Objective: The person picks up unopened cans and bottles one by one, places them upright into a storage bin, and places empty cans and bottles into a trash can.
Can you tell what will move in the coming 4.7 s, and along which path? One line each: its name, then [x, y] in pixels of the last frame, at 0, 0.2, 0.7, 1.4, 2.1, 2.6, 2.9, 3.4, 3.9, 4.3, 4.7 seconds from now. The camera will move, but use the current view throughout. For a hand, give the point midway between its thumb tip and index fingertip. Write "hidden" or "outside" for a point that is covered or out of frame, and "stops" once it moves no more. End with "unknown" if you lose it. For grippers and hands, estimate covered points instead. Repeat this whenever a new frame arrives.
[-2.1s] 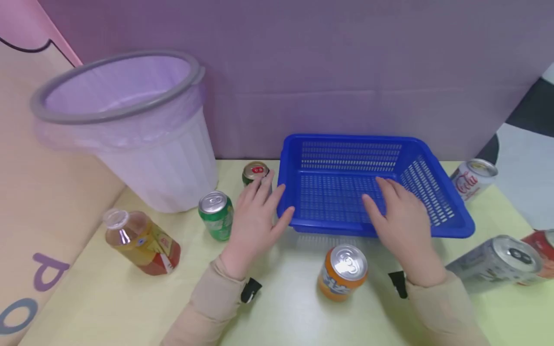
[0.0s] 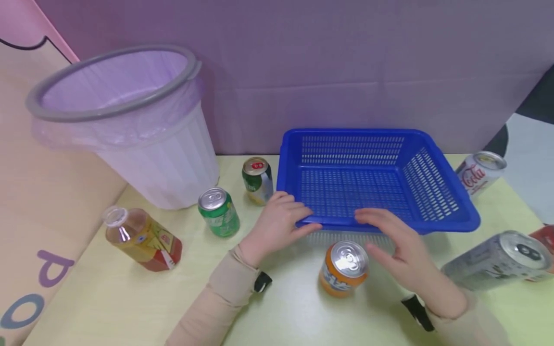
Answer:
right hand: [360, 230] [355, 236] [347, 245] [337, 262] [334, 268] stops

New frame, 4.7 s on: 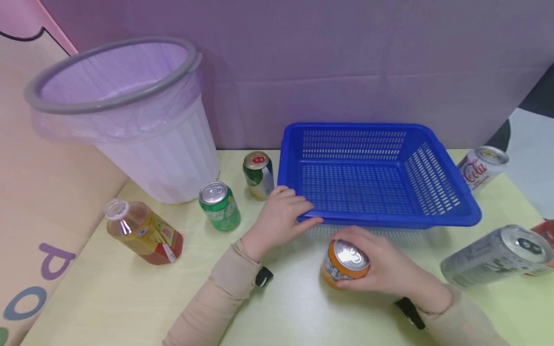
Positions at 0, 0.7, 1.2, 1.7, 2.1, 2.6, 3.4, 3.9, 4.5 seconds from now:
orange Fanta can: [345, 262] [354, 259] [362, 257] [371, 253] [377, 251] [382, 245] [391, 229] [398, 209] [394, 185]
right hand: [334, 261] [343, 257] [350, 256] [360, 251] [365, 247] [369, 243] [379, 225] [390, 199] [389, 171]

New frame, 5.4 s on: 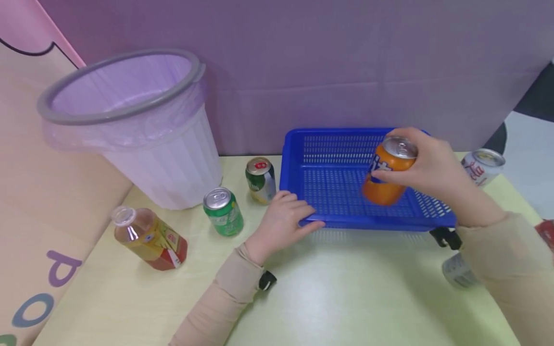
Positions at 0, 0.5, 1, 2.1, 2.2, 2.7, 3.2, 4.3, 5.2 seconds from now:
orange Fanta can: [390, 171] [389, 159] [391, 154] [391, 154] [390, 155] [395, 158] [394, 160] [394, 165] [394, 168]
right hand: [381, 157] [378, 143] [382, 138] [387, 137] [387, 139] [394, 142] [392, 145] [393, 151] [394, 156]

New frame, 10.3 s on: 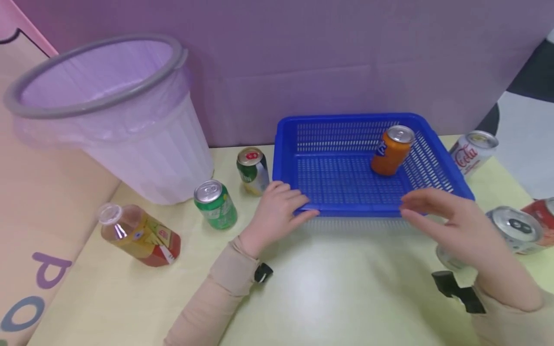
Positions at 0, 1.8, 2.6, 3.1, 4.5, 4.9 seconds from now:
tall silver can: [498, 235] [498, 235] [498, 235] hidden [487, 239] [486, 238]
right hand: [404, 206] [508, 195] [493, 209] unknown

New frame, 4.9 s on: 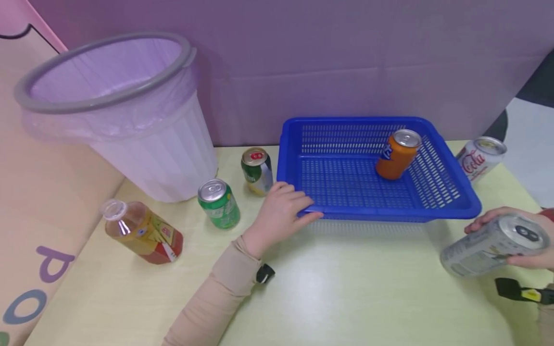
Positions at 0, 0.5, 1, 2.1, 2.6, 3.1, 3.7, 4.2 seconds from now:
tall silver can: [493, 246] [492, 245] [491, 246] [477, 244] [459, 244] [451, 241] [449, 230] [461, 204]
right hand: [488, 241] [485, 239] [486, 240] [470, 236] [451, 236] [445, 234] [442, 223] [450, 188]

